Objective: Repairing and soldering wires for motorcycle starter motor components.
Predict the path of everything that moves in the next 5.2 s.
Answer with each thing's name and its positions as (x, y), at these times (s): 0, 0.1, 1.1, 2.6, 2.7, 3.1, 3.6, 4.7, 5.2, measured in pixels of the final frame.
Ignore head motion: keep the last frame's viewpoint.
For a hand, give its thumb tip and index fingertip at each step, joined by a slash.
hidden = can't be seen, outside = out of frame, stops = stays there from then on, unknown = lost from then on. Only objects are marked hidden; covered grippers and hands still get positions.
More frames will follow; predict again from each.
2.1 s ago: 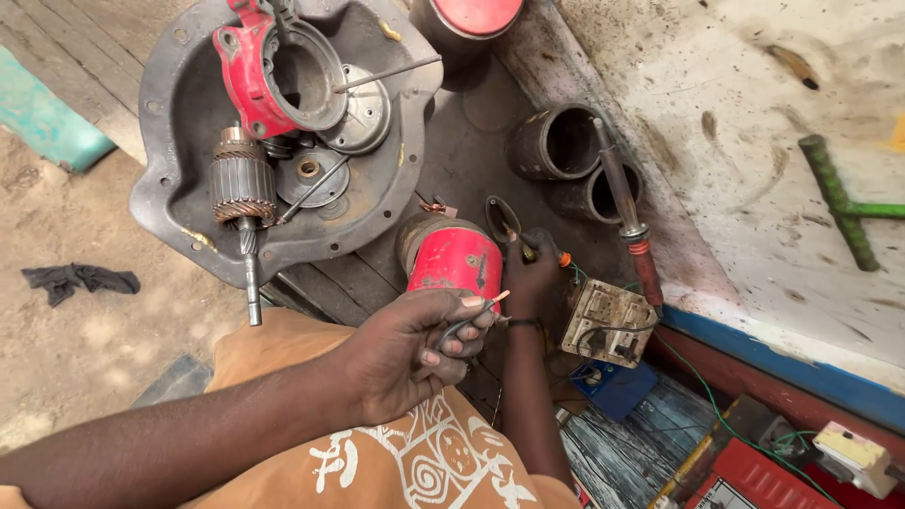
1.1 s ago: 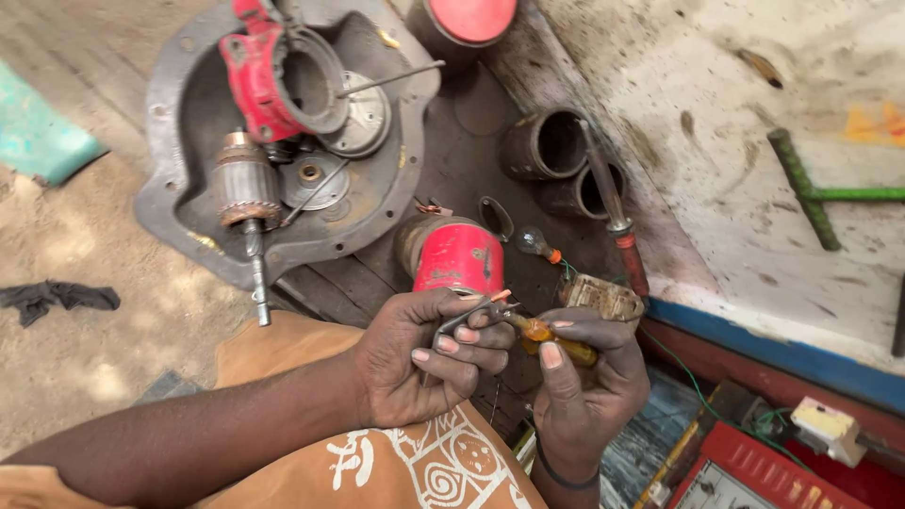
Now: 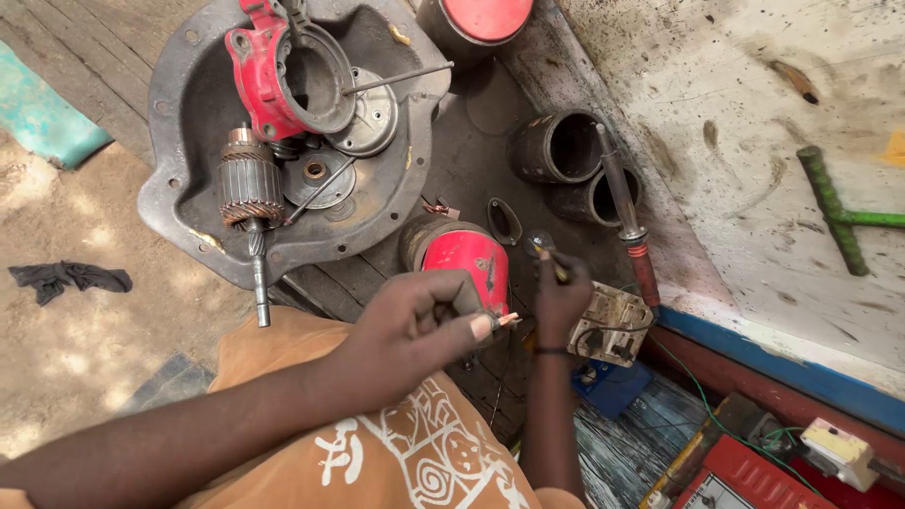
yellow-handled screwdriver: (553, 262) (544, 258) (551, 384) hidden hidden hidden hidden (523, 430) (582, 360)
carbon brush with sleeved copper lead: (499, 322) (495, 320) (488, 332) (500, 378) (490, 382) (450, 398) (402, 417) (459, 384) (440, 385)
left hand: (486, 331)/(470, 341) (483, 331)/(461, 334) (468, 367)/(461, 347) (486, 402)/(465, 386) (464, 382)/(446, 369) unknown
right hand: (549, 255)/(552, 254) (537, 251)/(540, 252) (550, 373)/(559, 373) (593, 343)/(579, 337) unknown

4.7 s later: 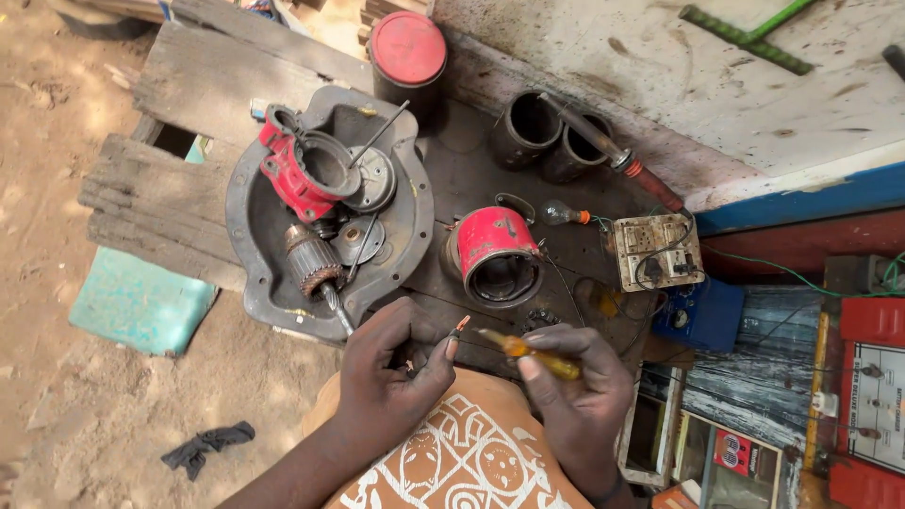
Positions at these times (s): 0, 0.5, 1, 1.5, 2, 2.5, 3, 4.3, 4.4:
yellow-handled screwdriver: (532, 353) (614, 301) (536, 283) (542, 307) stops
carbon brush with sleeved copper lead: (457, 331) (489, 364) (565, 438) (555, 457) outside outside outside (477, 342) (478, 343)
left hand: (451, 348)/(429, 348) (453, 361)/(442, 373) (483, 405)/(476, 410) (488, 410)/(481, 416) (535, 456)/(524, 452) outside/(514, 496) outside/(529, 500) (461, 343)/(454, 334) (462, 344)/(457, 334)
right hand: (530, 361)/(538, 347) (604, 311)/(622, 297) (521, 294)/(544, 278) (571, 294)/(576, 301) (602, 447)/(603, 427) (564, 494)/(573, 480) (578, 492)/(592, 485) (529, 333)/(531, 327) (533, 318)/(533, 304)

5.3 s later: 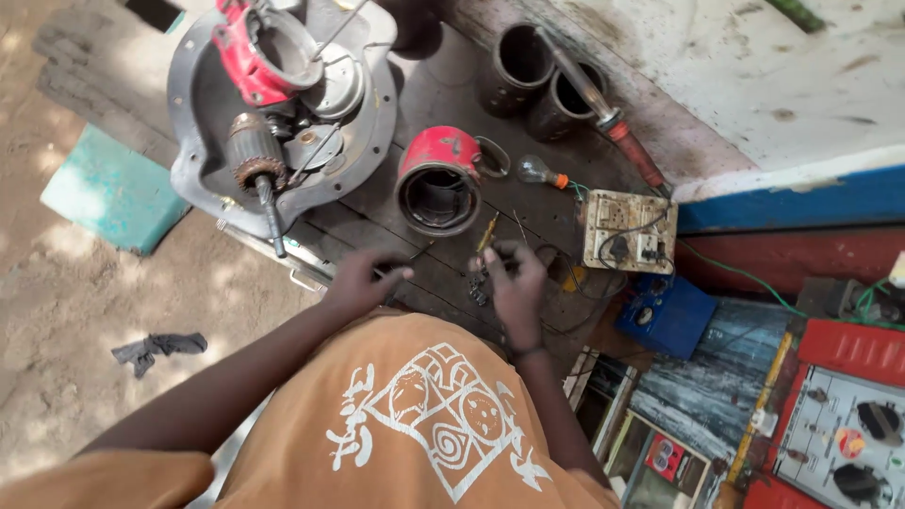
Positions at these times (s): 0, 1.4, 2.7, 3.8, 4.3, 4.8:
carbon brush with sleeved copper lead: (484, 260) (465, 319) (469, 327) (484, 334) (488, 333) (508, 327)
left hand: (408, 275)/(404, 262) (454, 332)/(460, 312) (457, 338)/(464, 327) (498, 358)/(491, 344) (485, 341)/(476, 330) (500, 342)/(488, 327)
right hand: (492, 251)/(494, 249) (488, 331)/(502, 320) (513, 344)/(521, 331) (505, 339)/(515, 344) (499, 340)/(503, 322) (528, 320)/(532, 325)

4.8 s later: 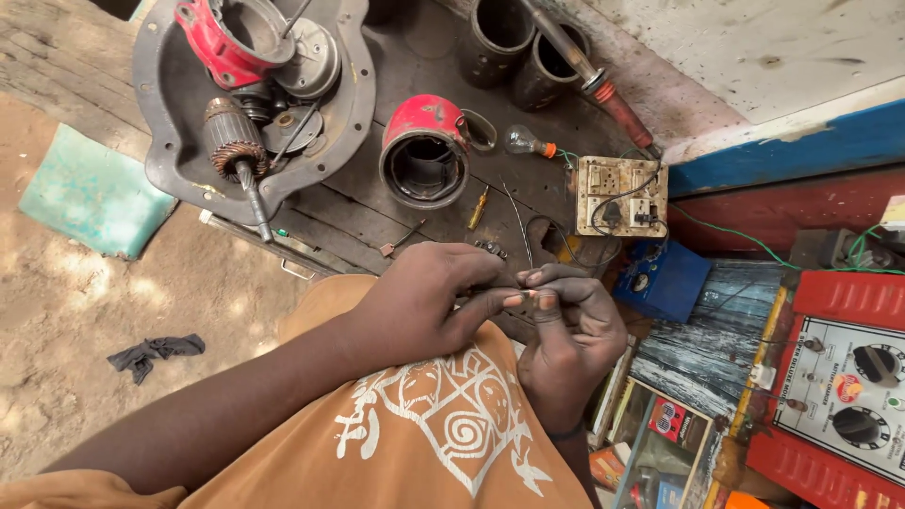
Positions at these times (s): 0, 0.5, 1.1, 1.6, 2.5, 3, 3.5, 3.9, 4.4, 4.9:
yellow-handled screwdriver: (478, 208) (478, 208) (478, 208) (477, 200) (505, 145) (528, 149) (485, 188) (473, 200) (476, 205) (508, 147)
carbon brush with sleeved copper lead: (515, 293) (522, 264) (520, 248) (420, 156) (379, 108) (397, 118) (424, 153) (421, 166) stops
left hand: (508, 306)/(495, 293) (516, 276)/(515, 257) (512, 252)/(512, 243) (413, 161)/(408, 174) (368, 111)/(368, 137) (384, 117)/(393, 130) (410, 158)/(405, 171) (409, 172)/(402, 184) (415, 177)/(408, 187) (408, 172)/(404, 183)
right hand: (535, 285)/(540, 289) (535, 267)/(537, 272) (533, 246)/(538, 245) (472, 205)/(485, 207) (494, 138)/(503, 143) (544, 157)/(537, 157) (494, 198)/(505, 186) (483, 210)/(495, 197) (487, 216)/(498, 202) (517, 149)/(519, 150)

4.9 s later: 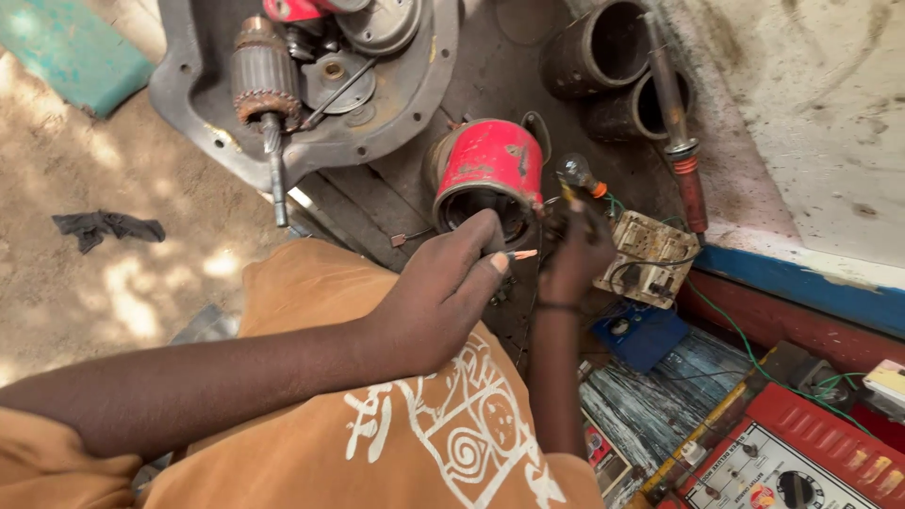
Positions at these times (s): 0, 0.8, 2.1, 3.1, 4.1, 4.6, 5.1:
yellow-handled screwdriver: (571, 199) (562, 174) (531, 315) (564, 174) (611, 311) (547, 345) (535, 345)
carbon brush with sleeved copper lead: (515, 256) (494, 236) (501, 263) (500, 222) (504, 285) (497, 329) (495, 328)
left hand: (499, 260)/(486, 264) (480, 240)/(470, 246) (489, 267)/(474, 269) (482, 231)/(473, 246) (496, 292)/(477, 307) (493, 335)/(468, 353) (490, 335)/(463, 353)
right hand: (579, 205)/(578, 202) (573, 186)/(574, 187) (539, 327)/(555, 331) (565, 179)/(571, 181) (623, 327)/(635, 317) (567, 356)/(590, 356) (557, 355)/(581, 351)

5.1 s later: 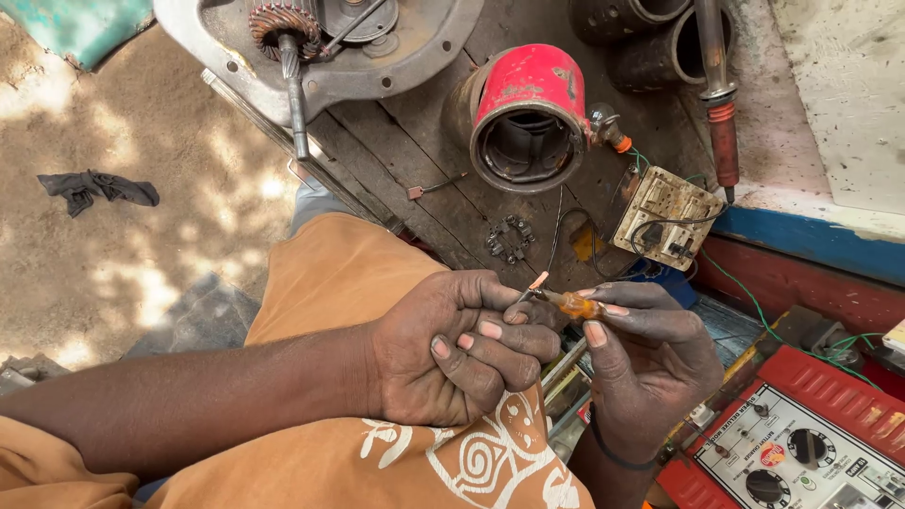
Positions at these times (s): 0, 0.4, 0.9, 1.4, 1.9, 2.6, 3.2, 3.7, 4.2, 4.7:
yellow-handled screwdriver: (581, 307) (587, 308) (586, 304) (639, 170) (545, 133) (637, 271) (575, 294) (579, 293) (579, 290) (622, 166)
carbon brush with sleeved copper lead: (530, 290) (526, 286) (528, 280) (489, 241) (473, 195) (525, 234) (509, 269) (499, 265) (502, 261) (479, 221)
left hand: (522, 298)/(496, 316) (523, 294)/(495, 309) (526, 288)/(494, 303) (484, 250)/(457, 266) (463, 202)/(445, 223) (513, 248)/(488, 255) (516, 276)/(470, 294) (493, 275)/(460, 289) (499, 271)/(462, 284) (471, 232)/(447, 245)
right hand: (592, 321)/(617, 317) (600, 319)/(624, 320) (600, 316)/(625, 316) (640, 183)/(643, 181) (544, 129)/(551, 131) (657, 282)/(675, 269) (583, 305)/(604, 285) (587, 301)/(604, 290) (587, 299)/(609, 285) (630, 182)/(639, 181)

